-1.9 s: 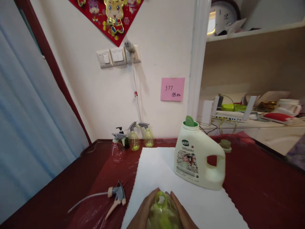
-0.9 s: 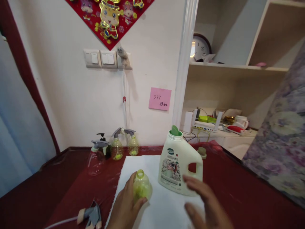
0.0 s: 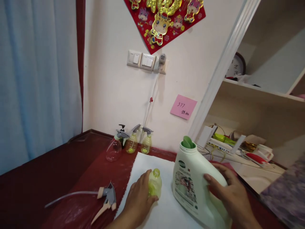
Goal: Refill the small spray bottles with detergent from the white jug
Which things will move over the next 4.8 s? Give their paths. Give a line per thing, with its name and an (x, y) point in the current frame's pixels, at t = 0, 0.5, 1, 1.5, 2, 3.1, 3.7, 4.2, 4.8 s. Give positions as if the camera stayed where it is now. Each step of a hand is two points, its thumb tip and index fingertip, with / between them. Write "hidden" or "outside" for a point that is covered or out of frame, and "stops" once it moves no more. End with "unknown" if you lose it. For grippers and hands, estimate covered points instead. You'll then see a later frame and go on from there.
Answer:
white detergent jug: (198, 186) (204, 197) (208, 194) (206, 191) (205, 192) (214, 193) (215, 191) (216, 191) (217, 190)
left hand: (153, 199)/(150, 172) (154, 199)/(151, 172) (154, 199)/(151, 172) (149, 195)/(148, 170) (148, 195)/(149, 169) (152, 198)/(151, 171) stops
right hand: (206, 172)/(210, 166) (202, 192)/(205, 175) (199, 195)/(200, 176) (200, 194)/(199, 175) (198, 195)/(198, 177) (196, 193)/(196, 176) (195, 190)/(195, 173) stops

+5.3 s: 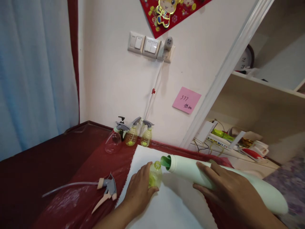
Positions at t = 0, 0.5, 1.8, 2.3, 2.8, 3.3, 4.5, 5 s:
white detergent jug: (220, 182) (220, 181) (222, 180) (225, 180) (227, 180) (228, 180) (230, 180) (230, 180)
right hand: (199, 183)/(199, 166) (200, 183)/(199, 166) (201, 181)/(200, 165) (205, 182)/(204, 165) (206, 183)/(205, 165) (207, 183)/(205, 165) (211, 184)/(208, 165) (210, 182)/(208, 164)

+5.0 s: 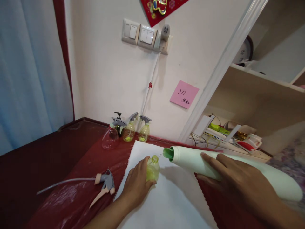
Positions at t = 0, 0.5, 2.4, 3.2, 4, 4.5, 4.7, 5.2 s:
yellow translucent spray bottle: (153, 170) (153, 169) hidden (158, 175) (158, 175) (150, 170) (153, 172) (150, 194)
white detergent jug: (225, 171) (224, 171) (182, 162) (185, 163) (195, 165) (197, 166) stops
grey and peach spray head with tube: (107, 181) (107, 181) (107, 181) (107, 181) (105, 166) (87, 161) (86, 160) (137, 149)
right hand: (206, 174)/(204, 156) (203, 172)/(203, 157) (205, 172)/(202, 172) (202, 175)/(202, 176) (212, 193)/(218, 182) (147, 177)/(154, 156) (147, 183)/(154, 159) (145, 213)/(153, 174)

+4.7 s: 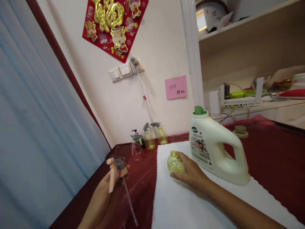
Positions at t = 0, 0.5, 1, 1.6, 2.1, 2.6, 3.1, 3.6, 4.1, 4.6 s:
yellow translucent spray bottle: (175, 164) (178, 181) (178, 180) (178, 177) (180, 178) (180, 179) (180, 179) (180, 179) (181, 182) (179, 181)
grey and peach spray head with tube: (119, 165) (133, 144) (159, 143) (171, 159) (173, 160) (175, 159) (174, 160) (174, 160) (177, 163) (178, 164)
left hand: (121, 166)/(122, 162) (135, 145)/(131, 134) (155, 143)/(161, 140) (170, 160)/(168, 157) (173, 163)/(170, 160) (175, 163)/(172, 159) (173, 164)/(171, 160) (173, 165)/(169, 159) (178, 167)/(175, 162) (177, 167)/(178, 163)
right hand: (173, 174)/(173, 153) (178, 197)/(176, 165) (178, 199)/(175, 164) (177, 198)/(175, 165) (178, 195)/(175, 166) (178, 195)/(174, 165) (179, 196)/(175, 166) (178, 193)/(174, 167) (177, 189)/(174, 164) (178, 188)/(174, 164)

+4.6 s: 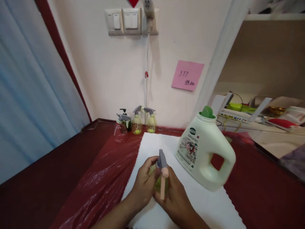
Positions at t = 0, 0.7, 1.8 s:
grey and peach spray head with tube: (163, 163) (157, 171) (157, 163)
left hand: (161, 167)/(163, 160) (161, 172)/(164, 162) (161, 172)/(166, 166)
right hand: (154, 184)/(157, 160) (162, 167)/(146, 160) (159, 166)/(153, 157)

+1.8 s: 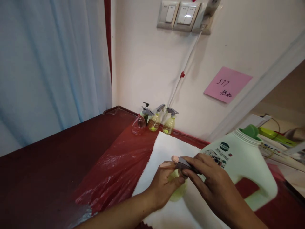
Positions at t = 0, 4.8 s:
yellow translucent spray bottle: (177, 186) (256, 161)
grey and peach spray head with tube: (184, 165) (257, 147)
pink translucent spray bottle: (138, 125) (182, 176)
grey and mint spray head: (147, 113) (189, 163)
left hand: (187, 176)/(190, 171) (184, 187)/(178, 157)
right hand: (186, 169)/(180, 158) (176, 197)/(187, 177)

